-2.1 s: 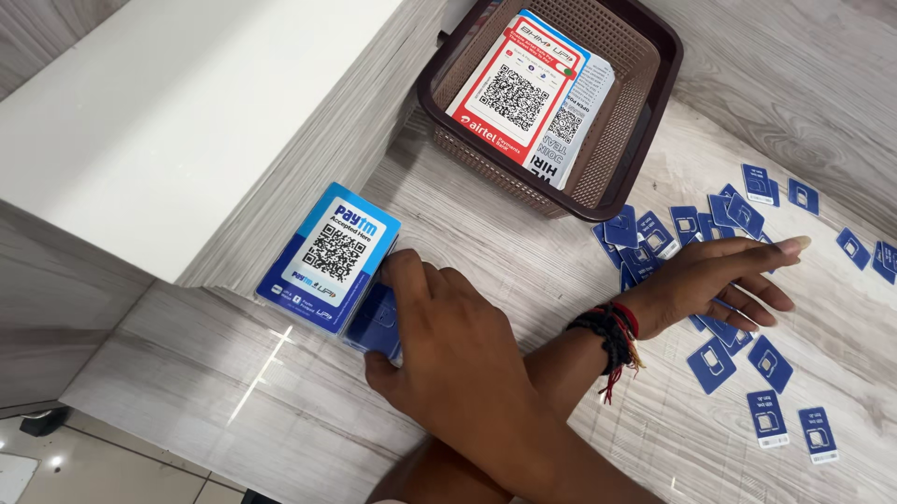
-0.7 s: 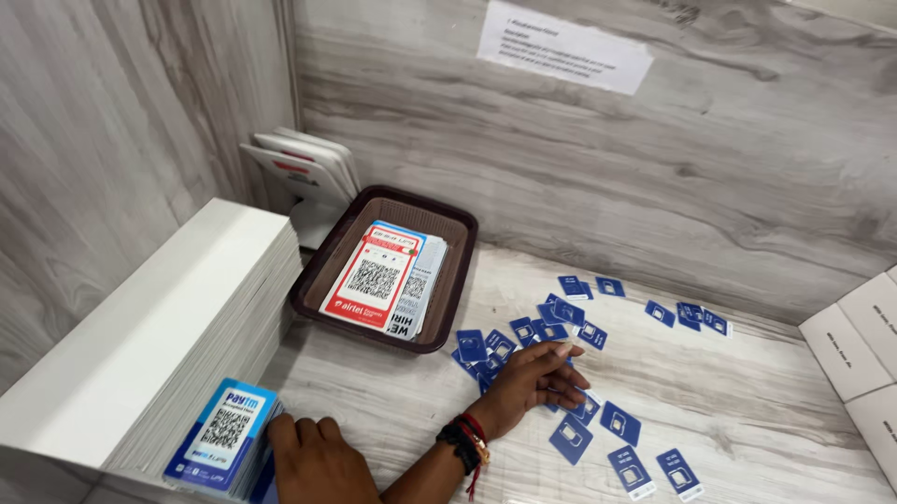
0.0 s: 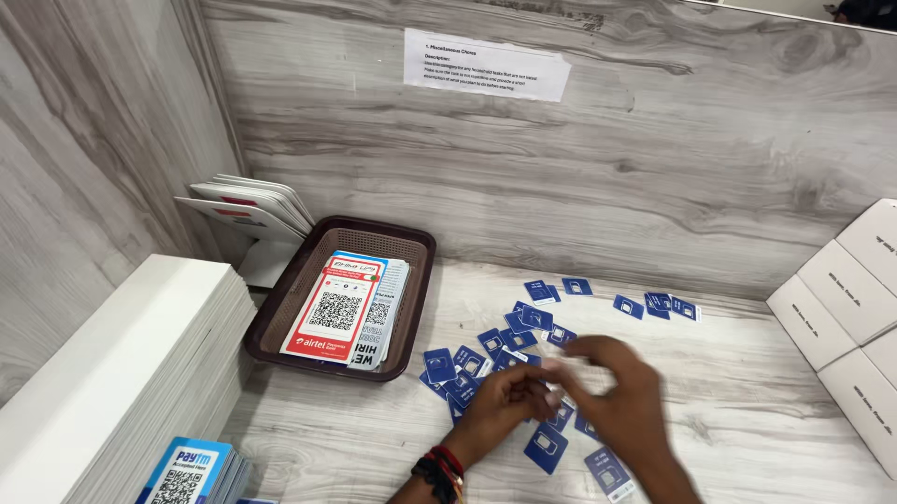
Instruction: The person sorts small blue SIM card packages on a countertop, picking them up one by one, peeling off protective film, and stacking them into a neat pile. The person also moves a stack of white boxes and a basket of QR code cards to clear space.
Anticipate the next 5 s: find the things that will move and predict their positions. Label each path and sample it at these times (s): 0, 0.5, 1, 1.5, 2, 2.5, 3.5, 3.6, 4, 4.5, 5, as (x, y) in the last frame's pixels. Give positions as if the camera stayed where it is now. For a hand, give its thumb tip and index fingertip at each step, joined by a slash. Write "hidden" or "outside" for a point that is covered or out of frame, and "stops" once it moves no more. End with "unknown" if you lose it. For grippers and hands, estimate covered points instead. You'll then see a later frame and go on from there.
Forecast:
bunch of blue SIM cards: (474, 378) (474, 378) (488, 396) (529, 407) (526, 406) (514, 405) (511, 418) (511, 417) (513, 393) (519, 358) (522, 353)
left hand: (546, 404)/(556, 378) (603, 498)/(592, 421) (602, 485)/(581, 422) (563, 437)/(538, 380) (526, 444)/(523, 371) (487, 438)/(491, 379) (495, 442)/(490, 398) (498, 443)/(492, 394) (514, 399)/(500, 388) (511, 356)/(506, 359) (515, 353)/(514, 374)
right hand: (551, 368)/(565, 346) (597, 418)/(609, 383) (621, 399)/(602, 393) (565, 437)/(578, 399) (541, 417)/(550, 383) (538, 451)/(521, 367) (528, 450)/(506, 388) (525, 447)/(502, 390) (520, 410)/(514, 380) (532, 359)/(527, 330) (532, 349)/(531, 332)

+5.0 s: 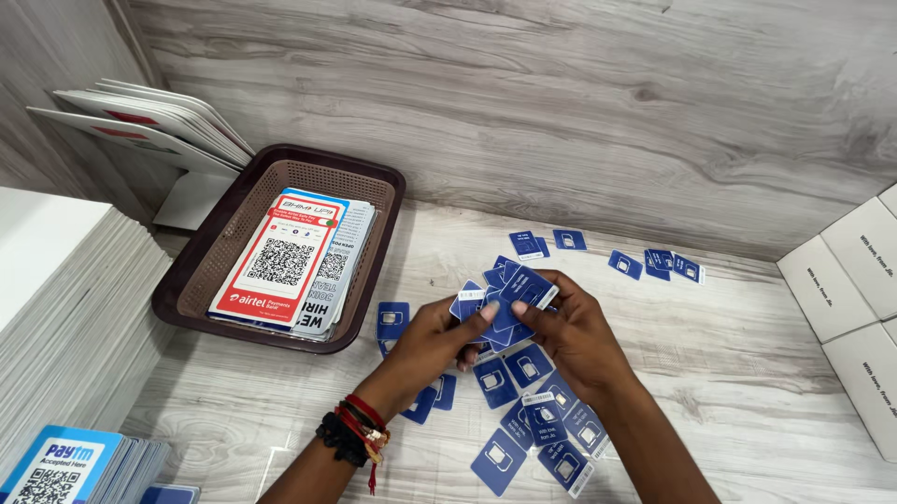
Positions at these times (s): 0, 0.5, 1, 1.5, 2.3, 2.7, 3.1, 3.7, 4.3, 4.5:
bunch of blue SIM cards: (503, 302) (498, 306) (494, 331) (491, 329) (476, 338) (473, 326) (467, 343) (500, 338) (498, 338) (490, 337)
left hand: (495, 310)/(492, 332) (489, 308)/(478, 335) (500, 321)/(499, 365) (498, 321)/(508, 351) (501, 323)/(497, 344) (479, 294)/(491, 342) (483, 313)/(496, 344) (486, 317)/(502, 289) (491, 330)/(498, 279) (484, 327)/(490, 275)
right hand: (516, 304)/(516, 282) (515, 313)/(516, 286) (504, 329)/(498, 296) (514, 312)/(506, 298) (519, 296)/(502, 303) (474, 336)/(484, 298) (473, 383)/(478, 291) (508, 377)/(524, 263) (501, 380)/(516, 268) (496, 384)/(511, 268)

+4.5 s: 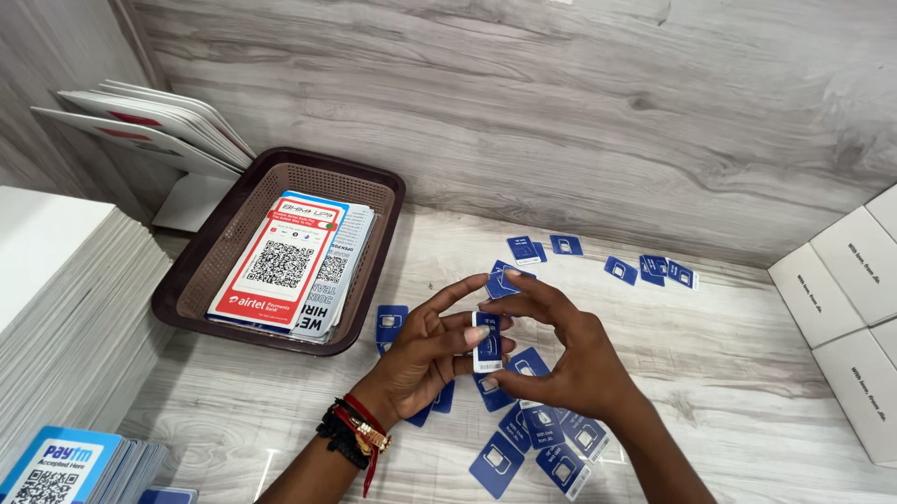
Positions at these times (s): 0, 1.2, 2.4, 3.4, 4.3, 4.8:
bunch of blue SIM cards: (486, 342) outside outside outside hidden hidden
bunch of blue SIM cards: (534, 400) (534, 400) (534, 400) (552, 412) (541, 392) (536, 403)
left hand: (481, 332)/(487, 280) (466, 298)/(492, 288) (469, 307)/(498, 299) (493, 498)/(556, 385) (534, 468)/(545, 388) (537, 460)/(541, 381)
right hand: (492, 389)/(507, 273) outside/(147, 473) outside/(164, 464) (545, 454)/(573, 357) (550, 431)/(551, 349) (550, 439)/(532, 366)

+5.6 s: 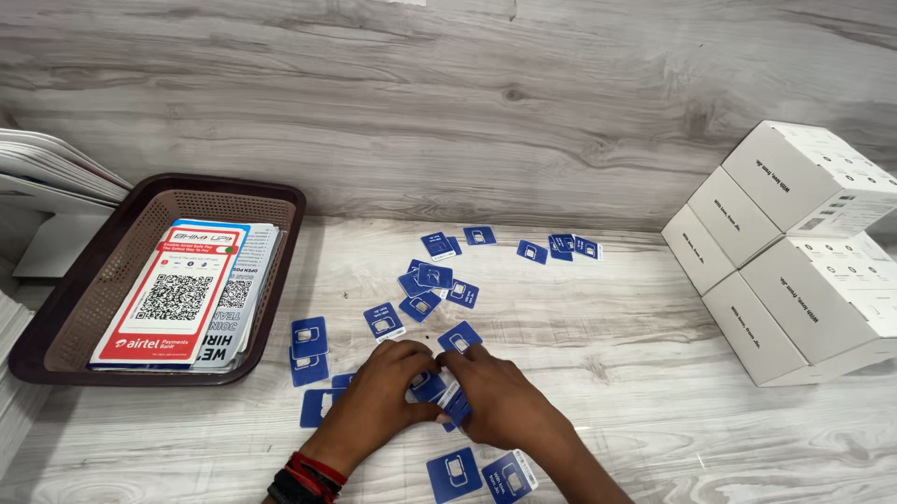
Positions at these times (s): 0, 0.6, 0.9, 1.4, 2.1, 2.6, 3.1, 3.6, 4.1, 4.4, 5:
bunch of blue SIM cards: (442, 392) (448, 390) (450, 391) (441, 389) (453, 358) (455, 339) (444, 335) (434, 333) (443, 336) (417, 351) (370, 347)
left hand: (446, 421)/(442, 361) (426, 405)/(433, 342) (416, 413)/(434, 346) (426, 421)/(442, 364) (422, 347)/(439, 347) (436, 356)/(432, 320) (416, 331)/(424, 312) (423, 338)/(422, 310) (421, 332)/(425, 311) (431, 344)/(425, 321) (370, 309)/(387, 302)
right hand: (449, 427)/(443, 364) (471, 427)/(456, 382) (475, 424)/(458, 383) (473, 425)/(450, 386) (464, 354)/(462, 323) (466, 327)/(475, 297) (443, 338)/(458, 299) (441, 343)/(452, 303) (443, 349)/(459, 297) (422, 375)/(447, 290) (457, 325)/(469, 291)

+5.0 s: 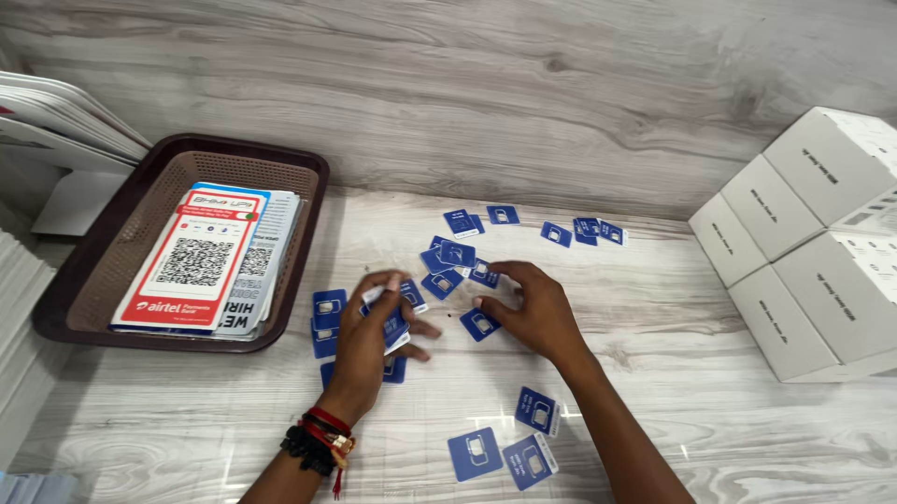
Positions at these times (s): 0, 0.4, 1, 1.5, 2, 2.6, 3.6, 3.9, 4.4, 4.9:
bunch of blue SIM cards: (391, 321) (390, 323) (389, 323) (388, 323) (387, 323) (367, 307) (347, 295) (339, 298) (366, 309) (352, 304)
small bunch of blue SIM cards: (447, 262) (440, 260) (429, 279) (435, 298) (439, 299) (429, 257) (381, 305) (396, 303) (382, 270) (353, 295)
left hand: (393, 282)/(409, 275) (408, 298)/(418, 298) (418, 306)/(425, 302) (418, 305)/(426, 304) (415, 305)/(423, 302) (406, 299)/(395, 271) (334, 266)/(368, 255) (322, 265)/(339, 252) (341, 268)/(374, 262) (333, 277)/(360, 260)
right hand: (477, 303)/(490, 269) (441, 282)/(446, 232) (443, 308)/(442, 264) (455, 327)/(443, 287) (452, 324)/(446, 291) (438, 281)/(429, 262) (385, 327)/(386, 323) (401, 327)/(403, 319) (377, 277)/(374, 272) (346, 310)/(359, 276)

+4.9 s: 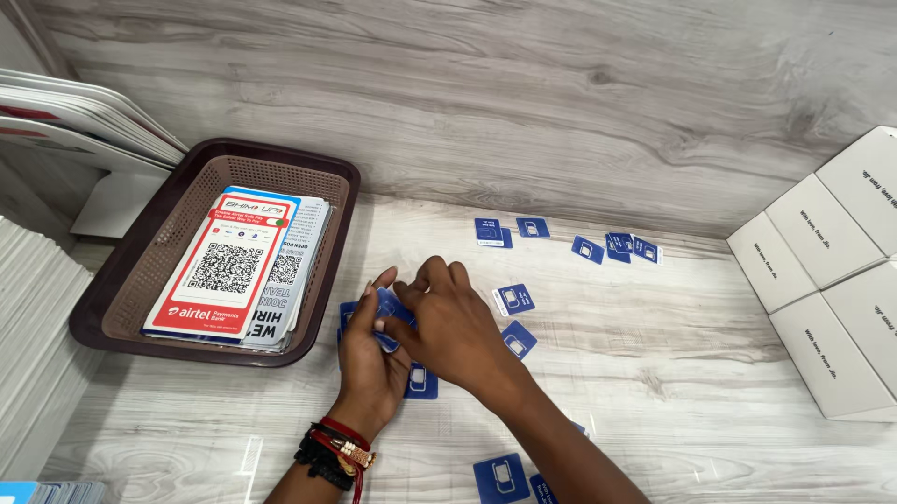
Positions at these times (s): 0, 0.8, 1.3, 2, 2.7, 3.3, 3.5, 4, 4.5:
bunch of blue SIM cards: (388, 316) (407, 341) (424, 317) (436, 315) (421, 308) (324, 372) outside outside outside
small bunch of blue SIM cards: (392, 309) (407, 341) (424, 317) (436, 315) (421, 308) (324, 372) outside outside outside
left hand: (370, 288)/(397, 271) (412, 308)/(395, 269) (406, 291)/(425, 262) (415, 298)/(421, 262) (405, 299)/(408, 254) (357, 264)/(419, 263) (372, 263)/(424, 259) (411, 272)/(454, 272) (425, 282)/(467, 280)
right hand: (383, 324)/(396, 288) (415, 380)/(371, 303) (423, 363)/(395, 258) (433, 360)/(409, 238) (436, 346)/(418, 237) (350, 407)/(348, 305) outside/(220, 424) outside outside

